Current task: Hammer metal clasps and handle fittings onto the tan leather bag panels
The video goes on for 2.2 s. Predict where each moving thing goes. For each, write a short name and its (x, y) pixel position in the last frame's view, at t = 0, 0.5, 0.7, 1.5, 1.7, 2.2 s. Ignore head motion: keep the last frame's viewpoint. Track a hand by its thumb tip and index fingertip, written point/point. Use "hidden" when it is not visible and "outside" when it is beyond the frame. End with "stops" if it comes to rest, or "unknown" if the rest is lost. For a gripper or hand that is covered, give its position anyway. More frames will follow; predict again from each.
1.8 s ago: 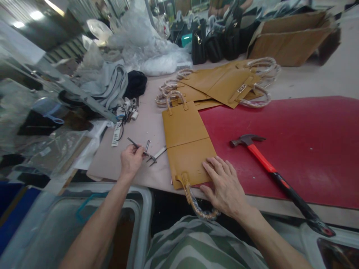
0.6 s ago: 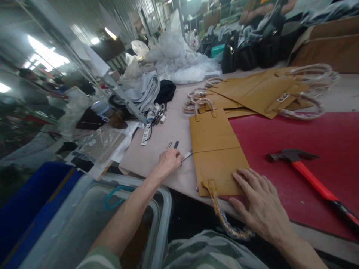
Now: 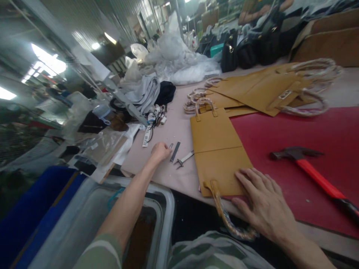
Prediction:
round steel hole punch: (170, 146) (207, 162) (224, 173) (229, 174) (228, 175) (229, 178)
left hand: (170, 150)/(168, 152) (209, 161)/(202, 156) (227, 167)/(222, 170) (225, 170)/(223, 173) (224, 173)/(224, 175) (227, 179)/(229, 182)
right hand: (235, 194)/(236, 174) (235, 197)/(235, 176) (234, 197)/(235, 175) (234, 197)/(235, 176) (235, 198)/(235, 176) (268, 190)/(268, 174)

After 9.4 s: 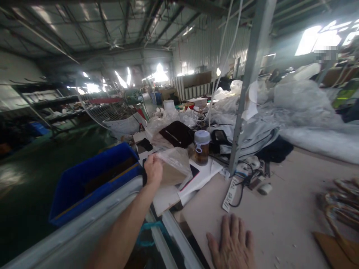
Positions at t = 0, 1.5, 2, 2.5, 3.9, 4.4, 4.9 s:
clear plastic bag with brown sheet: (172, 166) (169, 159) (168, 163) (167, 166) (168, 163) (164, 167) (164, 167)
small gold metal clasp: hidden hidden hidden hidden hidden (182, 152) (193, 163)
left hand: (157, 157)/(157, 157) (163, 153)/(161, 150) unknown

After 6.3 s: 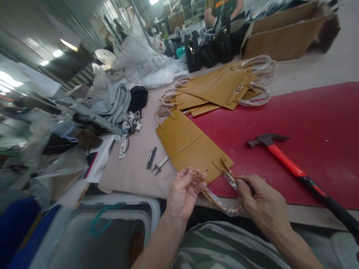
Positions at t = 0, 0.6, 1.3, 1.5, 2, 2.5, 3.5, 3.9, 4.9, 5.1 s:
small steel caliper: (161, 164) (161, 164) (161, 164) (161, 164) (158, 166) (157, 158) (186, 183) (182, 170) (177, 190) (178, 185)
small gold metal clasp: (195, 175) (183, 185) (177, 204) (170, 201) (162, 211) (162, 206) (180, 194) (184, 194) (182, 191) (181, 188)
left hand: (193, 171)/(191, 171) (181, 180)/(179, 184) (175, 193)/(176, 200) (166, 193)/(171, 198) (154, 207)/(165, 212) (156, 206)/(168, 205) (175, 192)/(184, 196) (181, 198)/(187, 199) (181, 201)/(185, 203) (180, 199)/(184, 201)
right hand: (239, 180)/(236, 183) (234, 178)/(234, 177) (180, 204)/(179, 205) (171, 201)/(173, 207) (160, 166)/(160, 167) (153, 166)/(157, 164) (188, 188)/(192, 193) (173, 180)/(178, 176) (162, 186)/(179, 193) (164, 183)/(180, 190)

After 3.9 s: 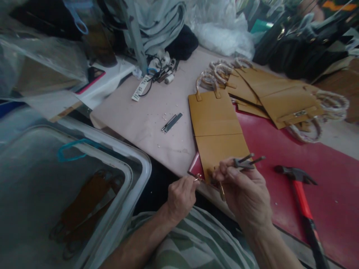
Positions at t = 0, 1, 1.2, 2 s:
small steel caliper: (241, 164) (219, 179) (222, 174) (215, 168)
right hand: (227, 169)/(228, 165) (198, 164)/(213, 180) (200, 162)/(214, 178) (195, 158)/(211, 172)

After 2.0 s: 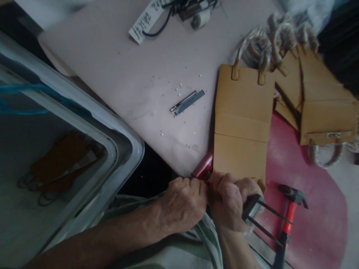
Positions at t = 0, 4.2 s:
small steel caliper: (251, 208) (185, 130)

